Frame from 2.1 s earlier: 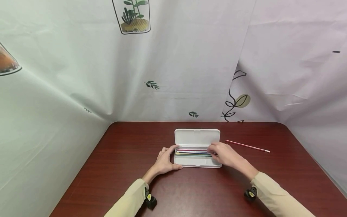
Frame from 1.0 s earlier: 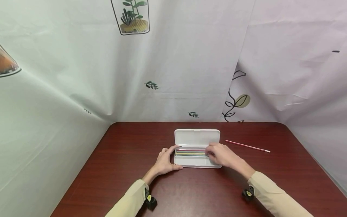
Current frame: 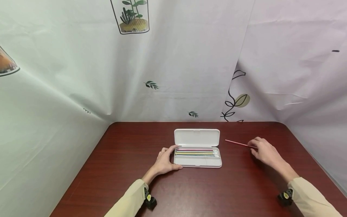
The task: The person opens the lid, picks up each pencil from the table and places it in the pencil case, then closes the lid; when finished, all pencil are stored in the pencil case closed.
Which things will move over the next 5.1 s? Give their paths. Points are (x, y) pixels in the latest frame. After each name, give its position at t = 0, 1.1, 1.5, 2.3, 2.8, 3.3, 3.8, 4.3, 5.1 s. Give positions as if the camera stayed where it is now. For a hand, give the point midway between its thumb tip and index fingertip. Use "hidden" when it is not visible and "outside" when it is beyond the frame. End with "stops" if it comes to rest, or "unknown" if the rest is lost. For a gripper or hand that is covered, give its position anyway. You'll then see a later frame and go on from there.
red pencil: (247, 145) (247, 145) (247, 146) (247, 146) (245, 149) (237, 151) (226, 150) (213, 150) (199, 149)
right hand: (250, 149) (257, 151) (257, 151) (258, 152) (257, 155) (249, 156) (238, 154) (225, 153) (212, 152)

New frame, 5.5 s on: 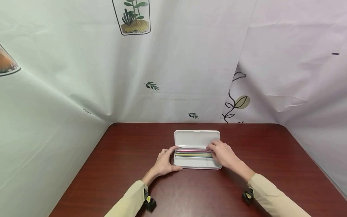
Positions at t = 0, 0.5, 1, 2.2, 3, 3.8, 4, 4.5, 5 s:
right hand: (209, 153) (206, 153) (206, 152) (219, 144) (221, 134) (217, 131) (216, 131) (214, 134) (215, 139)

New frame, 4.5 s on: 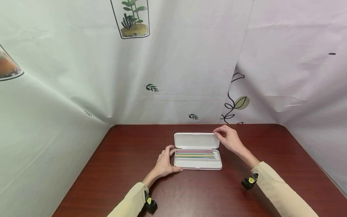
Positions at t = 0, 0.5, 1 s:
right hand: (214, 134) (215, 140) (215, 146)

